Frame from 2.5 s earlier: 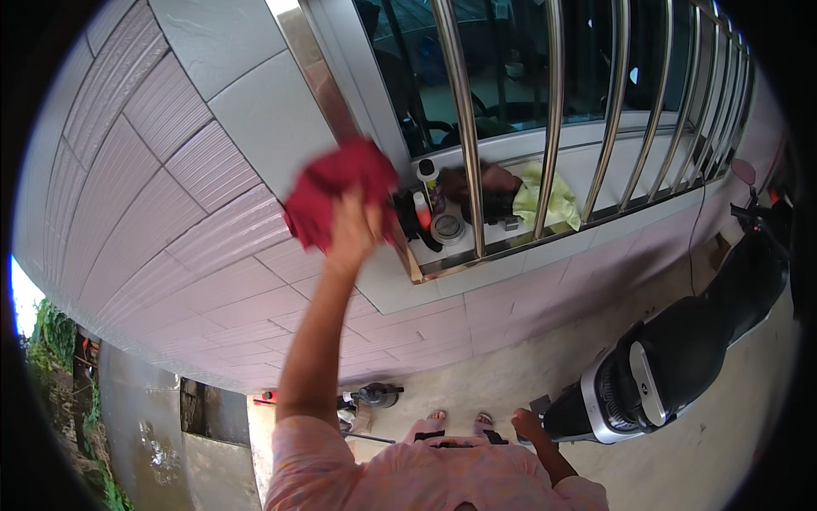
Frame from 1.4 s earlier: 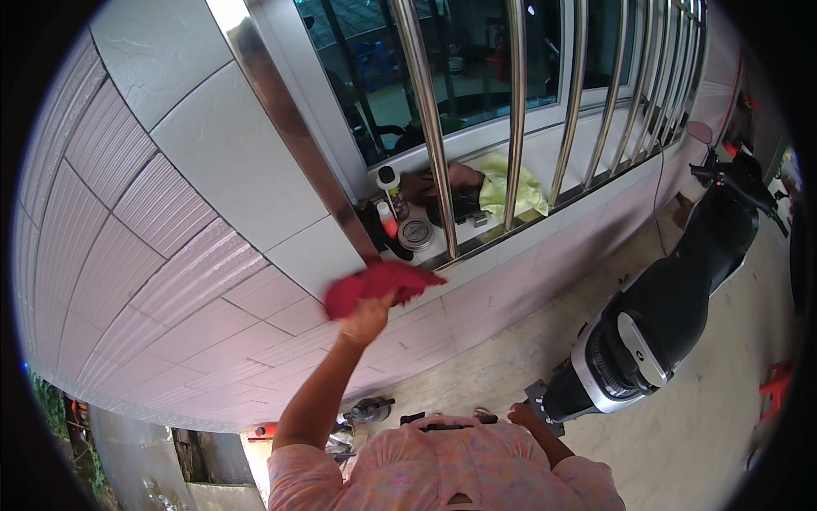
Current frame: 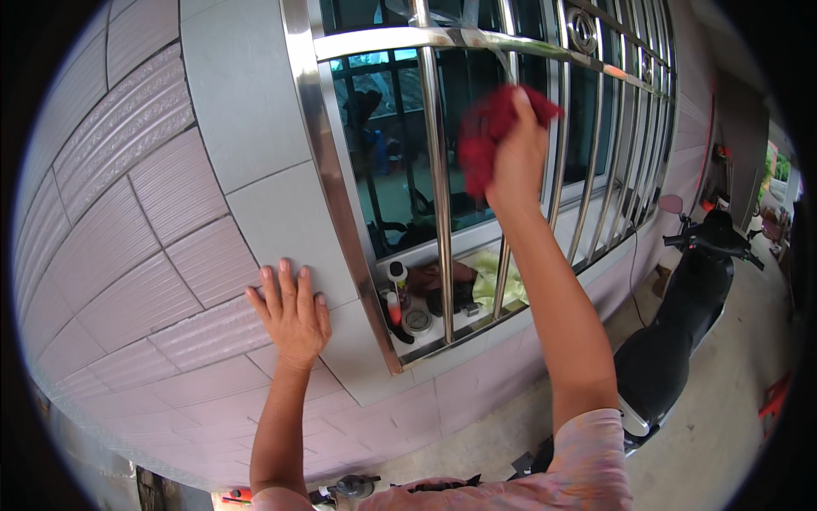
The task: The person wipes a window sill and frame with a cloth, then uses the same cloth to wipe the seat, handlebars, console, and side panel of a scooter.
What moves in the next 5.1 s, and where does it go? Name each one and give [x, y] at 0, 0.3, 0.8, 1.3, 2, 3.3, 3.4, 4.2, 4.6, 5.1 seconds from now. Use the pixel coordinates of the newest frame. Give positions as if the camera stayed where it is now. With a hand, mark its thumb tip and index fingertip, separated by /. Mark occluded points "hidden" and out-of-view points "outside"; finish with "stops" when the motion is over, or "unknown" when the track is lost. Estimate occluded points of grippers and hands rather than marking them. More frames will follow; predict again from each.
dark red cloth: [495, 134] [435, 117] [452, 320] [548, 141] [519, 283] [430, 389] [438, 387] [463, 341] [410, 389] [459, 352]
right hand: [516, 103]/[502, 107] [416, 137]/[448, 129] [452, 327]/[463, 313] [566, 117]/[544, 120] [523, 278]/[523, 274] [434, 378]/[437, 373] [447, 375]/[449, 371] [465, 341]/[467, 334] [427, 383]/[427, 377] [453, 350]/[461, 350]

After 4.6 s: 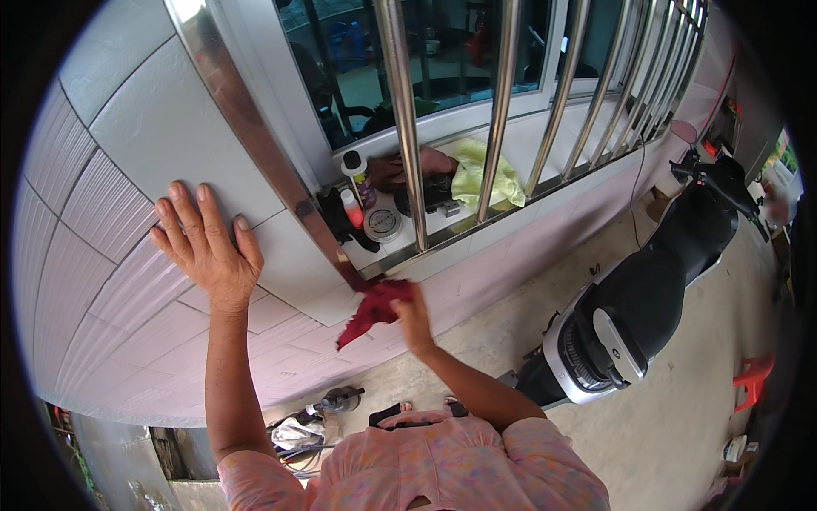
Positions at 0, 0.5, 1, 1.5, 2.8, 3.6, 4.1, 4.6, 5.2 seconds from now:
dark red cloth: [377, 308] [433, 260] [400, 281] [372, 288] [545, 246] [547, 71] [618, 139] [599, 50] [595, 200]
right hand: [395, 300]/[395, 292] [425, 259]/[435, 257] [398, 286]/[405, 278] [372, 290]/[374, 273] [568, 251]/[564, 231] [559, 36]/[562, 46] [645, 150]/[638, 131] [611, 30]/[611, 46] [617, 206]/[609, 198]

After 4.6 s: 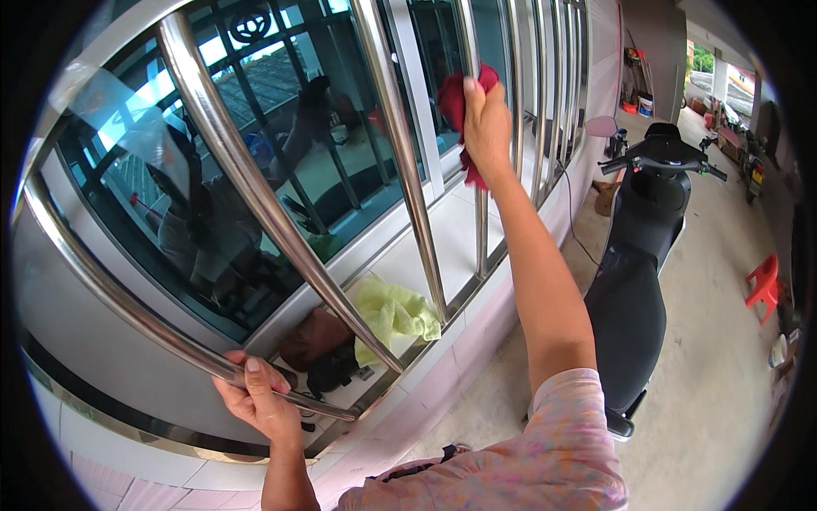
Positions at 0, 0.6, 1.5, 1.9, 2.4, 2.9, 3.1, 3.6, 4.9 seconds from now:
dark red cloth: [465, 112] [524, 282] [461, 281] [465, 343] [510, 240] [495, 280] [475, 316] [514, 261] [466, 324]
left hand: [250, 361]/[245, 353] [248, 362]/[238, 350] [238, 364]/[234, 350] [243, 362]/[234, 348] [239, 366]/[227, 352] [240, 367]/[229, 352] [238, 366]/[227, 353] [231, 370]/[221, 357] [243, 368]/[225, 353]
right hand: [469, 80]/[480, 96] [549, 279]/[539, 271] [459, 303]/[464, 290] [454, 349]/[459, 343] [498, 248]/[502, 245] [496, 272]/[488, 286] [473, 316]/[469, 307] [518, 249]/[520, 243] [460, 327]/[457, 323]

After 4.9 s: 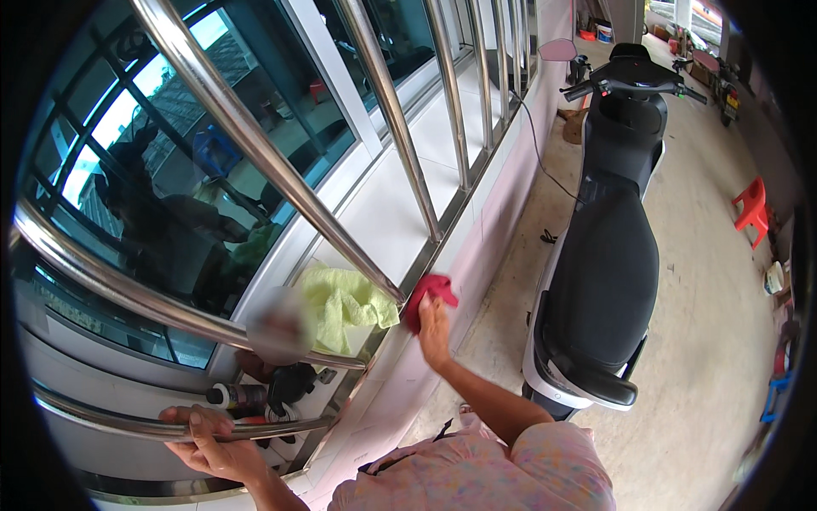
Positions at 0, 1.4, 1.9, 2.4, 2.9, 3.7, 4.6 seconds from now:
dark red cloth: [428, 298] [382, 294] [387, 335] [424, 272] [407, 186] [359, 222] [415, 248]
right hand: [421, 303]/[418, 297] [354, 305]/[364, 301] [378, 350]/[378, 341] [426, 265]/[417, 264] [377, 198]/[389, 186] [355, 243]/[347, 233] [406, 279]/[404, 272]

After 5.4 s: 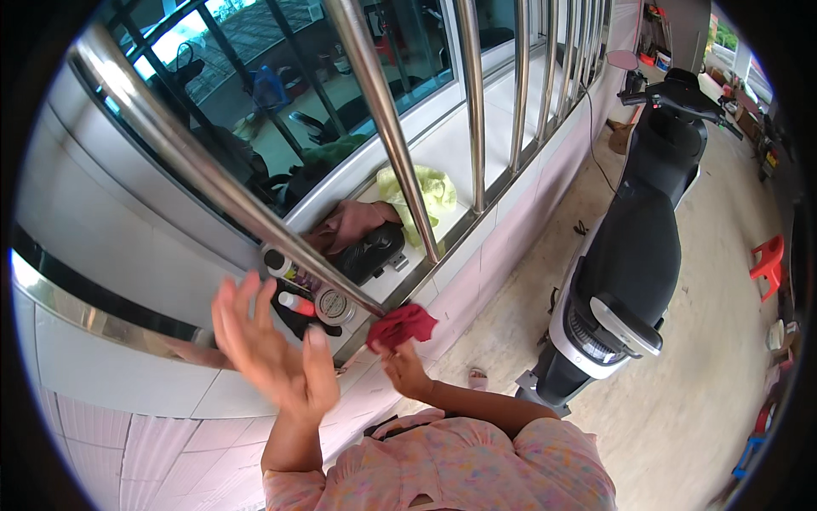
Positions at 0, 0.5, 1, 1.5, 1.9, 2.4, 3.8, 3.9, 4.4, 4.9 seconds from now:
dark red cloth: [401, 327] [446, 266] [367, 358] [406, 309] [377, 342] [369, 349] [266, 214] [318, 254] [457, 140] outside
left hand: [308, 337]/[222, 311] [187, 459]/[161, 464] [194, 433]/[167, 437] [188, 413]/[166, 416] [189, 412]/[171, 413] [192, 409]/[175, 407] [211, 414]/[200, 401] stops
right hand: [382, 364]/[376, 341] [439, 257]/[462, 236] [346, 374]/[366, 342] [392, 311]/[417, 293] [380, 328]/[396, 315] [374, 333]/[391, 322] [258, 186]/[268, 142] [320, 239]/[320, 207] [465, 105]/[481, 70] outside

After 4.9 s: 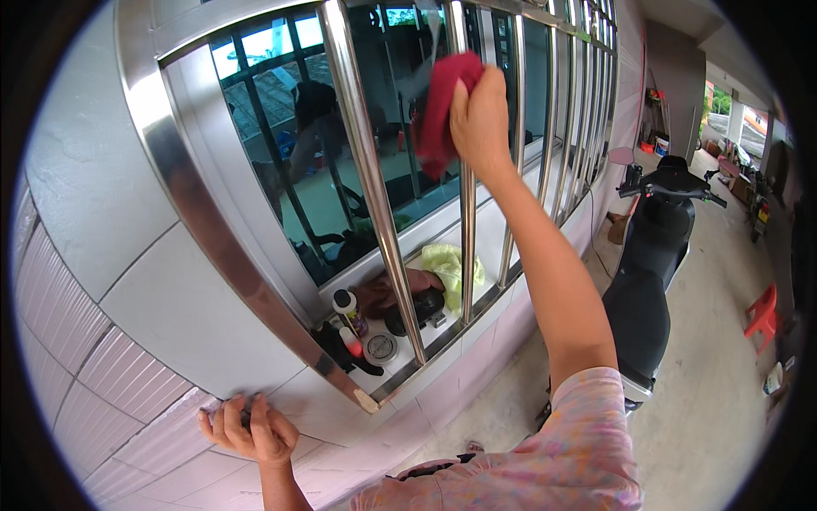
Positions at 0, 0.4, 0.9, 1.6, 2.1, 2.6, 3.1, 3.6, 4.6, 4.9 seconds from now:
dark red cloth: [446, 109] [457, 290] [395, 316] [280, 322] [336, 373] [136, 289] [331, 447] [460, 469] [580, 431] [598, 364]
left hand: [254, 417]/[255, 400] [247, 418]/[249, 402] [262, 413]/[261, 399] [214, 456]/[211, 449] [226, 439]/[220, 430] [219, 458]/[212, 452] [240, 478]/[238, 473] [414, 457]/[419, 456] [562, 414]/[584, 406] [588, 359]/[582, 351]
right hand: [451, 88]/[473, 72] [468, 282]/[471, 259] [408, 301]/[424, 256] [288, 310]/[306, 263] [329, 381]/[342, 345] [120, 305]/[82, 230] [334, 456]/[319, 443] [472, 454]/[461, 453] [614, 490]/[617, 479] outside

